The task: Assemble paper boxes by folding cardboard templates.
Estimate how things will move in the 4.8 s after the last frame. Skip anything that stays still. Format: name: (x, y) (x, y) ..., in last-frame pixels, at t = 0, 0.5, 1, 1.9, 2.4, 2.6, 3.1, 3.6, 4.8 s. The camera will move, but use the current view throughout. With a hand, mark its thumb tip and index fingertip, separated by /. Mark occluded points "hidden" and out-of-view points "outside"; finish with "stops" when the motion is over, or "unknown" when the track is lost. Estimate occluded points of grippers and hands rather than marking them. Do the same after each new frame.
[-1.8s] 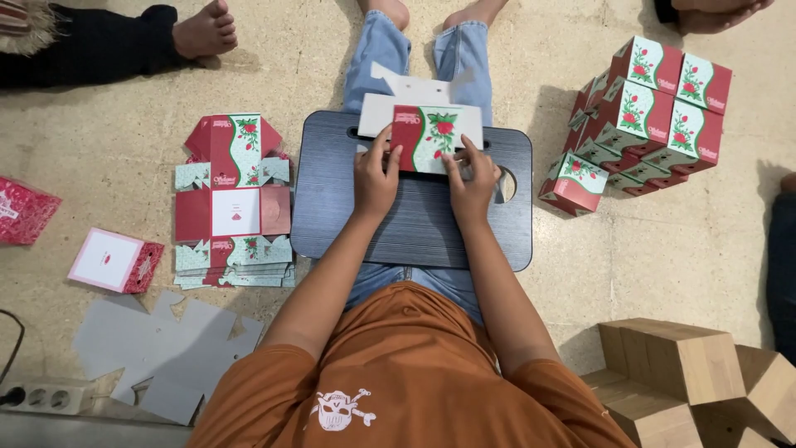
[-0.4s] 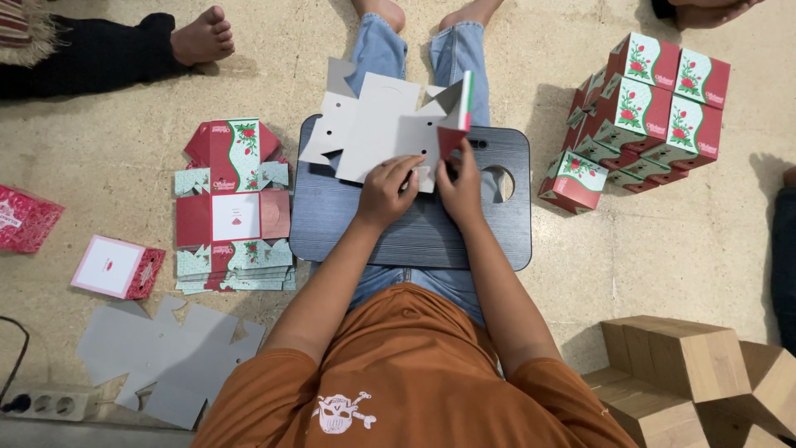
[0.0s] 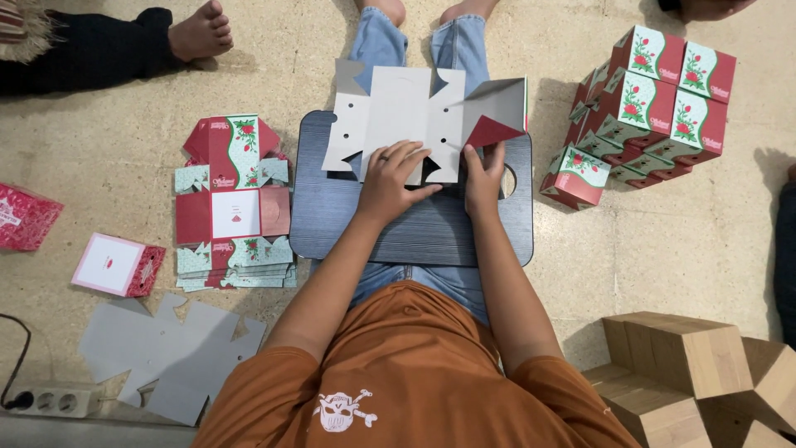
left hand: (439, 184)/(430, 151) (425, 173)/(430, 158) (425, 159)/(426, 137) (437, 175)/(442, 152) (436, 173)/(442, 157) (433, 171)/(439, 158) (434, 173)/(439, 161) (431, 174)/(426, 150) (446, 213)/(462, 183)
right hand: (466, 144)/(499, 126) (462, 139)/(488, 133) (447, 153)/(457, 149) (449, 149)/(445, 154) (455, 149)/(448, 154) (445, 150)/(447, 152) (443, 156)/(446, 159) (440, 153)/(453, 150) (470, 160)/(504, 130)

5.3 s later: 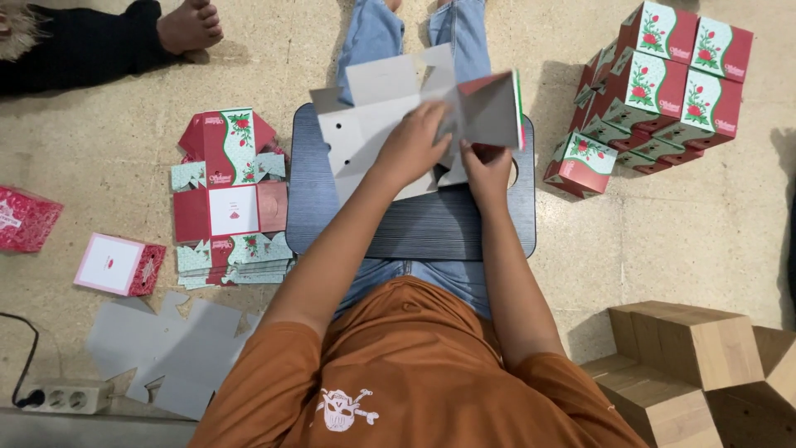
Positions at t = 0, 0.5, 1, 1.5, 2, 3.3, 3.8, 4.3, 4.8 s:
red floral cardboard box template: (419, 122) (415, 143) (415, 161) (399, 150) (386, 145) (390, 145) (381, 146) (380, 149) (387, 152)
left hand: (451, 136)/(446, 106) (439, 69)/(449, 61) (435, 81)/(436, 77) (447, 77)/(436, 84) (390, 131)/(371, 105) (395, 143)/(398, 125) (394, 147)/(398, 126) (395, 141)/(399, 125) (400, 148)/(408, 132)
right hand: (456, 135)/(475, 127) (477, 151)/(485, 146) (476, 147)/(475, 131) (464, 150)/(461, 127) (443, 166)/(430, 146) (434, 141)/(430, 111) (430, 147)/(426, 113) (427, 142)/(427, 121) (435, 157)/(438, 129)

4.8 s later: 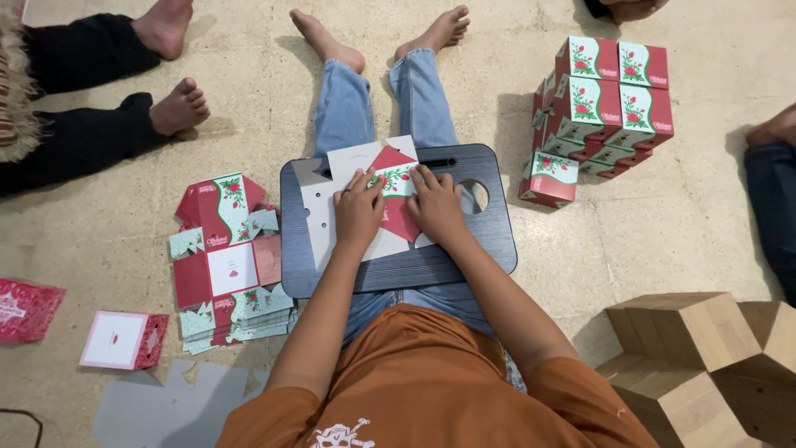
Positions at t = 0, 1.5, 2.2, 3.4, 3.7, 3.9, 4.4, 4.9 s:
left hand: (381, 194)/(386, 179) (395, 194)/(386, 174) (369, 167)/(338, 142) (318, 188)/(304, 161) (324, 158)/(320, 135) (386, 182)/(394, 166) (388, 188)/(391, 171) (386, 189)/(387, 166)
right hand: (414, 197)/(412, 173) (420, 243)/(423, 211) (413, 203)/(430, 163) (377, 238)/(370, 213) (372, 230)/(370, 215) (379, 221)/(378, 212) (396, 192)/(392, 173) (395, 188)/(390, 165)

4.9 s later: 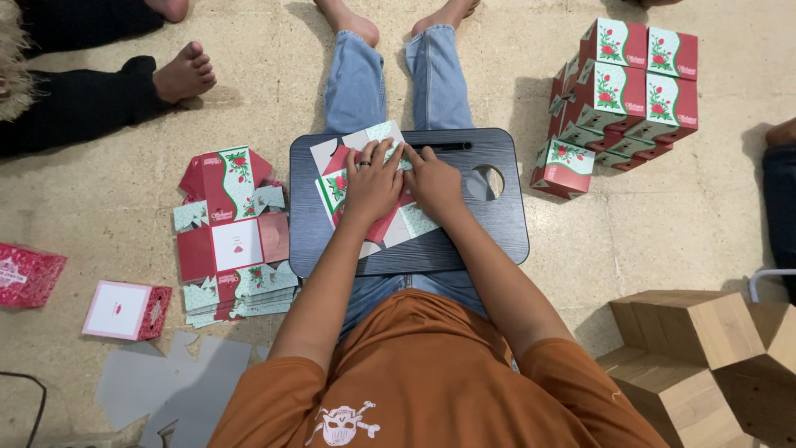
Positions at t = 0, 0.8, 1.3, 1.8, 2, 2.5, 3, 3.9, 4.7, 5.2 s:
red floral cardboard box template: (374, 188) (375, 187) (373, 192) (371, 203) (369, 200) (388, 195) (403, 207) stops
left hand: (400, 172)/(402, 147) (402, 172)/(405, 149) (401, 176)/(403, 151) (397, 186)/(396, 159) (397, 183)/(397, 155) (418, 185)/(425, 159) (436, 188)/(442, 169) (438, 188)/(440, 166) (430, 183)/(435, 161) (431, 183)/(434, 159)
right hand: (410, 171)/(405, 146) (411, 182)/(410, 158) (407, 182)/(405, 157) (402, 186)/(398, 163) (406, 179)/(400, 161) (428, 187)/(425, 163) (442, 197)/(442, 171) (451, 233)/(450, 221) (434, 181)/(433, 167) (436, 179)/(437, 156)

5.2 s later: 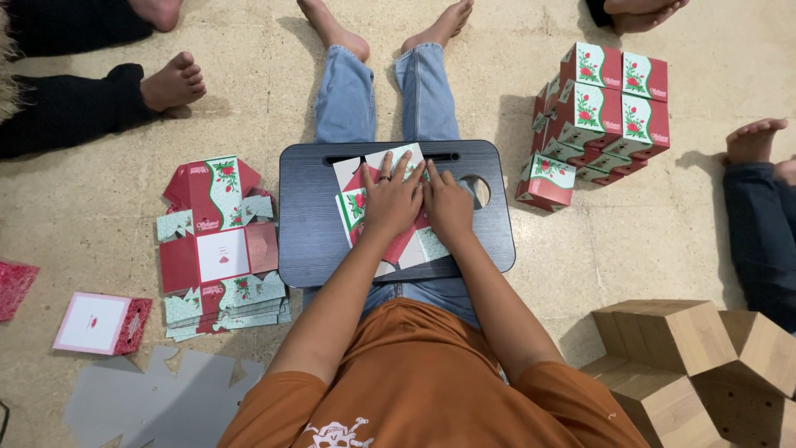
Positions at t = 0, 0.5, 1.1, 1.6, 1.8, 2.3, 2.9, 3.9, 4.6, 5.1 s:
right hand: (427, 184)/(427, 162) (429, 194)/(426, 176) (441, 226)/(435, 210) (445, 246)/(440, 228) (442, 241)/(440, 225) (425, 203)/(427, 185) (427, 201)/(427, 188) (440, 240)/(439, 223) (426, 200)/(426, 185) (430, 209)/(428, 189)

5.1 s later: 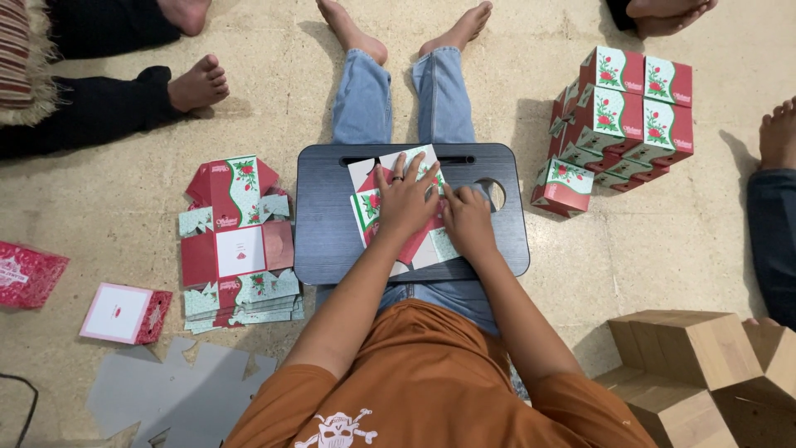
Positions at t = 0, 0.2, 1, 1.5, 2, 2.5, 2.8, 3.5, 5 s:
red floral cardboard box template: (402, 209) (401, 208) (402, 211) (400, 186) (404, 168) (399, 169) (407, 164) (422, 162) (436, 168)
left hand: (435, 189)/(439, 167) (435, 189)/(439, 166) (435, 192)/(438, 167) (335, 156)/(345, 149) (354, 155)/(352, 140) (376, 168)/(379, 157) (364, 158)/(365, 143) (380, 171)/(374, 153) (357, 171)/(360, 155)
right hand: (445, 206)/(443, 187) (449, 218)/(448, 199) (422, 250)/(451, 207) (402, 222)/(432, 175) (421, 192)/(459, 151) (410, 203)/(450, 149) (428, 187)/(462, 151) (468, 195)/(499, 153) (398, 188)/(396, 172)

